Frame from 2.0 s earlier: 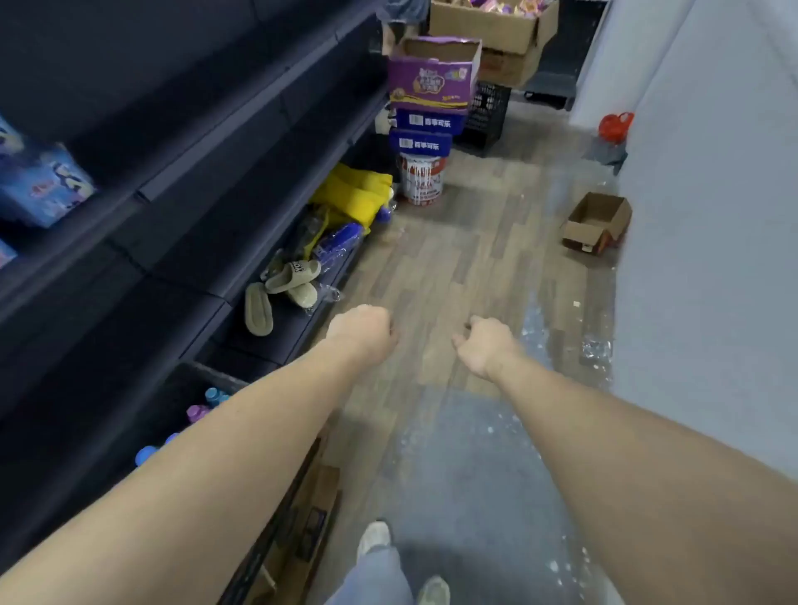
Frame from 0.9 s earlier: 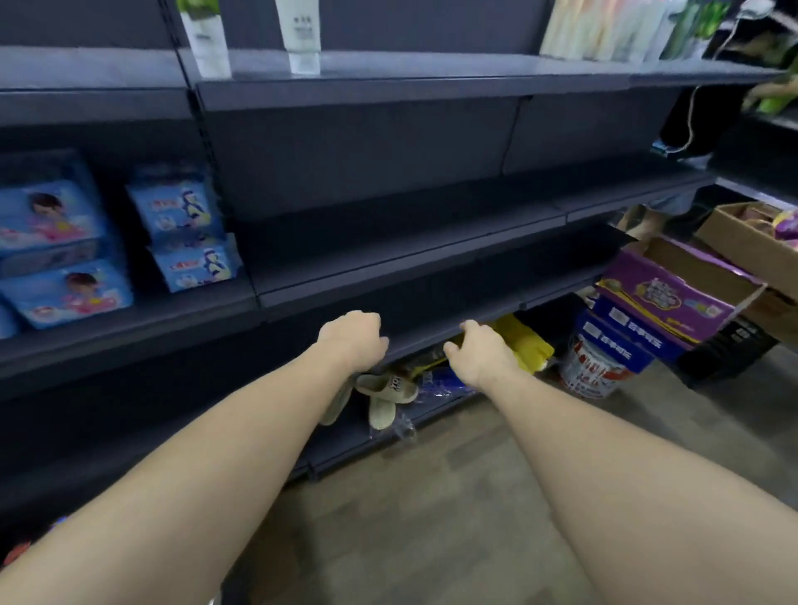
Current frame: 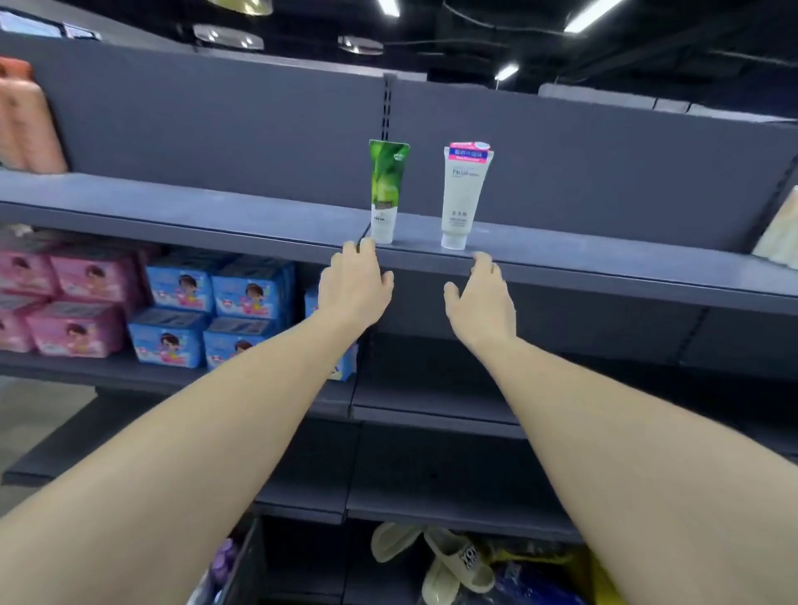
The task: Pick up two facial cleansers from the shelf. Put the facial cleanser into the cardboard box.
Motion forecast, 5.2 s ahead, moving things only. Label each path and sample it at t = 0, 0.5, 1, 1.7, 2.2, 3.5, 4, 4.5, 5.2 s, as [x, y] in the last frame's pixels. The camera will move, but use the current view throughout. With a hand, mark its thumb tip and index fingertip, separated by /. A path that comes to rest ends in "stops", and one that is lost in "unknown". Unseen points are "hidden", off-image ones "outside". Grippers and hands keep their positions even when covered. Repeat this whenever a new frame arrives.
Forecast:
bright green cleanser tube with white cap: [387, 191] [388, 186] [390, 182] [496, 220] [684, 368] outside outside outside outside
white cleanser tube with pink and blue label: [464, 196] [467, 193] [464, 191] [595, 242] outside outside outside outside outside
left hand: [387, 269]/[368, 247] [394, 224]/[368, 193] [400, 216]/[380, 194] [495, 260]/[478, 235] [679, 415]/[657, 372] outside outside outside outside
right hand: [454, 280]/[476, 254] [444, 225]/[475, 202] [445, 212]/[475, 197] [559, 266]/[607, 250] [794, 463]/outside outside outside outside outside

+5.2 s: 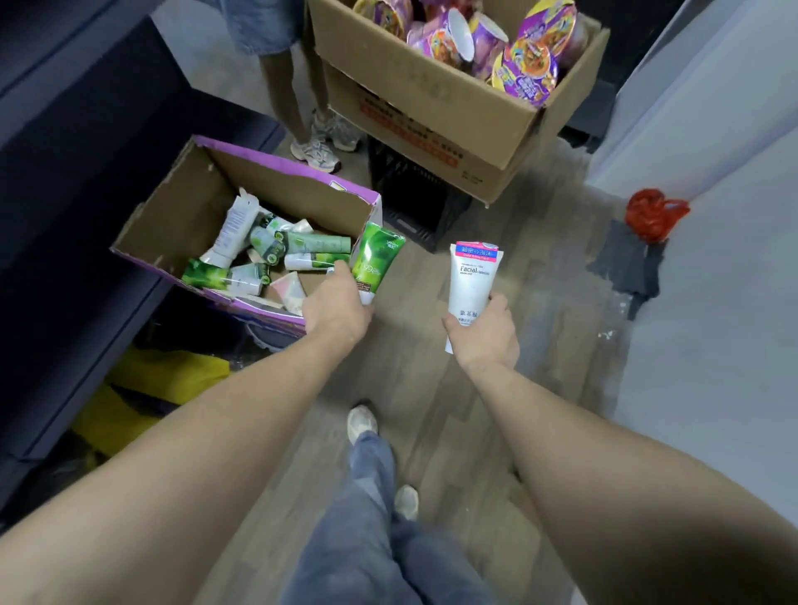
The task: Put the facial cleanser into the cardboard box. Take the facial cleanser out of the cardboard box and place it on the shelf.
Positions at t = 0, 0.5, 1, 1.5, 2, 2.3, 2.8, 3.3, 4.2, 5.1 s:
bright green cleanser tube with white cap: [373, 262] [267, 197] [216, 217] [165, 209] outside outside hidden hidden hidden hidden
white cleanser tube with pink and blue label: [471, 288] [339, 178] [251, 179] [207, 171] [7, 18] outside hidden hidden hidden hidden
left hand: [369, 302]/[346, 280] [290, 228]/[253, 223] [252, 223]/[216, 241] [206, 221]/[174, 234] outside outside unknown
right hand: [451, 313]/[486, 301] [329, 208]/[356, 184] [263, 209]/[270, 185] [226, 198]/[226, 172] [27, 52]/[20, 1] outside unknown

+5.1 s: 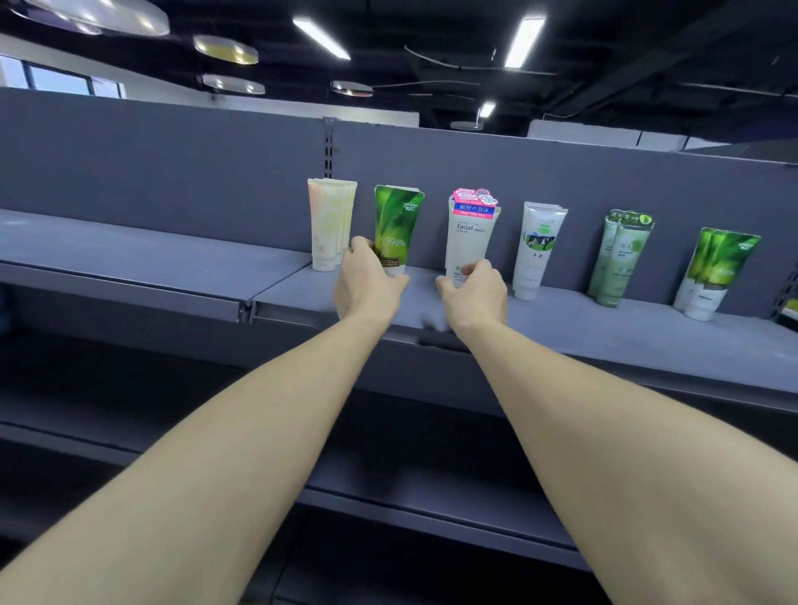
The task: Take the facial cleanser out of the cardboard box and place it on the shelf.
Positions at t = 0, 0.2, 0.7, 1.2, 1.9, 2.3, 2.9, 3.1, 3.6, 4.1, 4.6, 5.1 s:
bright green cleanser tube with white cap: [395, 232] [397, 231] [456, 251] [526, 270] outside [795, 287] [763, 272] [756, 271] [755, 272] [770, 286] stops
left hand: [404, 272]/[373, 250] [407, 275]/[374, 252] [470, 299]/[431, 274] [539, 322]/[495, 291] outside/[739, 345] [794, 336]/[738, 305] [759, 308]/[721, 289] [751, 309]/[715, 288] [757, 314]/[709, 292] [727, 312]/[709, 299] [705, 354]/[678, 363] [705, 545]/[666, 534]
right hand: [446, 274]/[466, 269] [447, 278]/[468, 273] [506, 300]/[531, 294] [579, 324]/[602, 317] outside outside [785, 295]/[785, 290] [770, 298]/[772, 292] [773, 301]/[775, 295] [791, 317]/[787, 310] [792, 365]/[783, 352] [754, 535]/[751, 505]

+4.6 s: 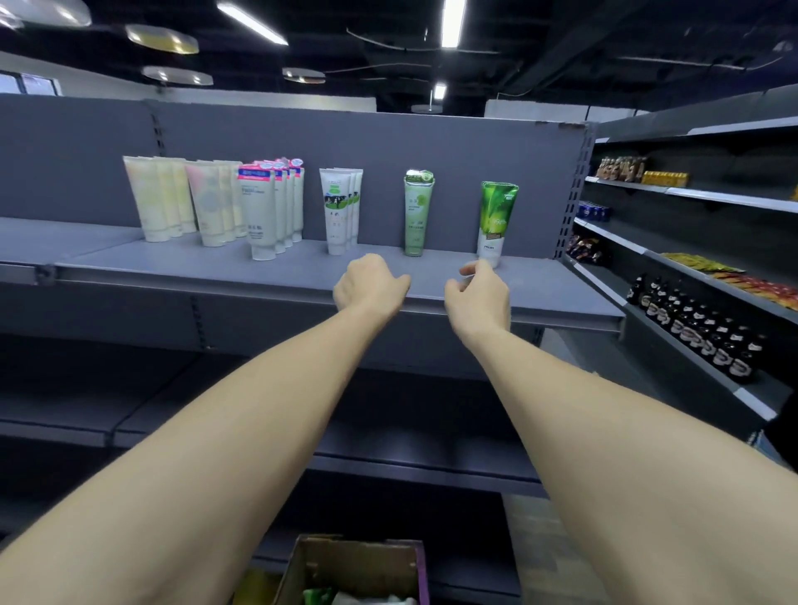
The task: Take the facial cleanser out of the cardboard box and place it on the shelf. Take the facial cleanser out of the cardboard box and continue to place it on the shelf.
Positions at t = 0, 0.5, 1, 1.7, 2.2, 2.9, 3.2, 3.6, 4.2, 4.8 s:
left hand: [399, 277]/[386, 286] [370, 418]/[355, 416] [348, 541]/[334, 533] outside outside outside outside outside outside outside
right hand: [458, 279]/[463, 271] [411, 408]/[426, 390] [377, 526]/[398, 505] outside outside outside outside outside outside outside

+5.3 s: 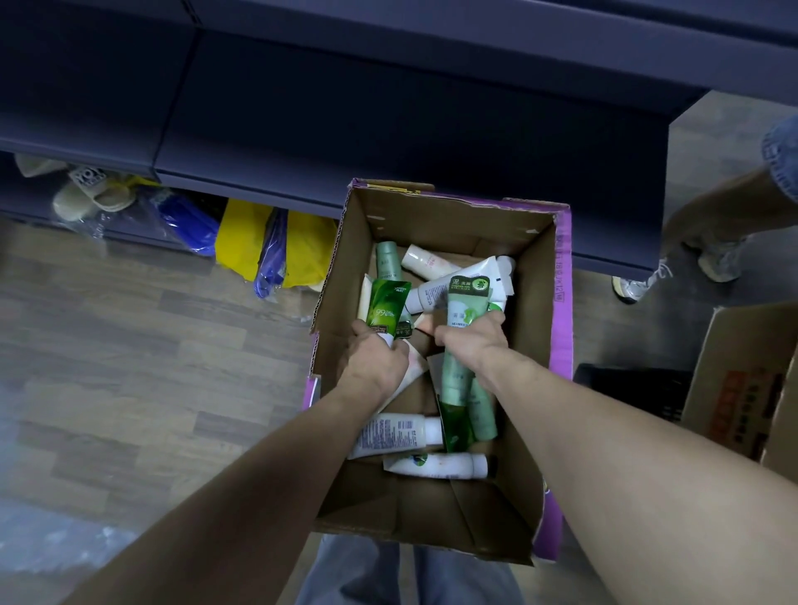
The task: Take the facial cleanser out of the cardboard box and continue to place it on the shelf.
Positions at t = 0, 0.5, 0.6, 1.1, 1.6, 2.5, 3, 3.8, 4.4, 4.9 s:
bright green cleanser tube with white cap: [388, 311] [395, 316] [403, 314] [399, 313] [401, 252] hidden hidden hidden hidden hidden
pale mint green cleanser tube: [463, 332] [468, 321] [461, 320] [489, 330] [589, 294] hidden hidden hidden hidden hidden
left hand: [400, 340]/[367, 336] [401, 354]/[372, 334] [407, 353]/[381, 336] [422, 356]/[377, 338] [431, 322]/[354, 282] unknown
right hand: [437, 328]/[477, 324] [445, 347]/[481, 325] [445, 347]/[476, 320] [461, 352]/[499, 325] [522, 332]/[587, 292] unknown

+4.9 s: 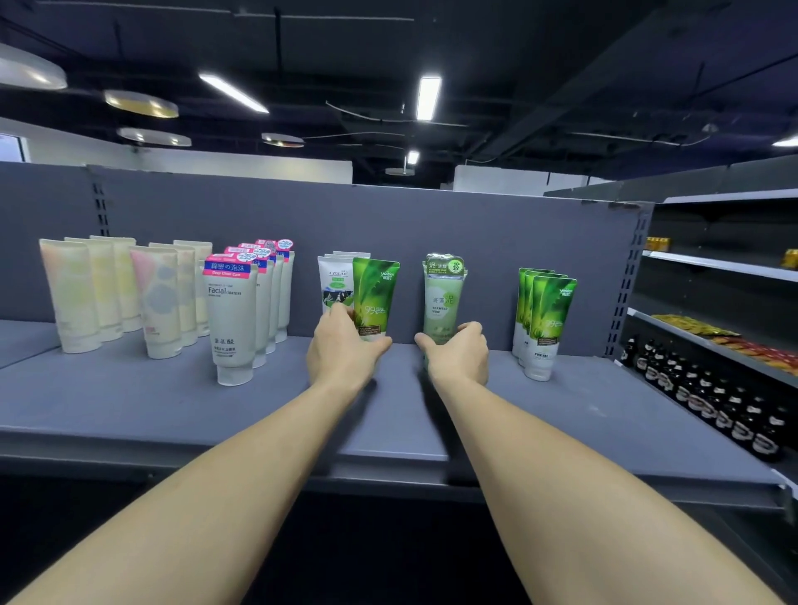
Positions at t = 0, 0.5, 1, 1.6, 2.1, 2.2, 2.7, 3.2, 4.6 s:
bright green cleanser tube with white cap: [374, 302] [424, 312] [569, 330] [570, 323] [567, 336] [567, 336] [567, 336] [567, 336] hidden
left hand: [386, 335]/[357, 319] [442, 352]/[404, 332] [583, 369]/[538, 352] [578, 355]/[543, 345] [566, 376]/[523, 353] [556, 378]/[523, 360] [466, 521]/[460, 510] outside outside
right hand: [422, 333]/[459, 331] [489, 354]/[520, 353] [601, 365]/[604, 347] [591, 355]/[594, 341] [603, 362]/[602, 351] [601, 365]/[600, 356] [566, 494]/[597, 494] outside outside

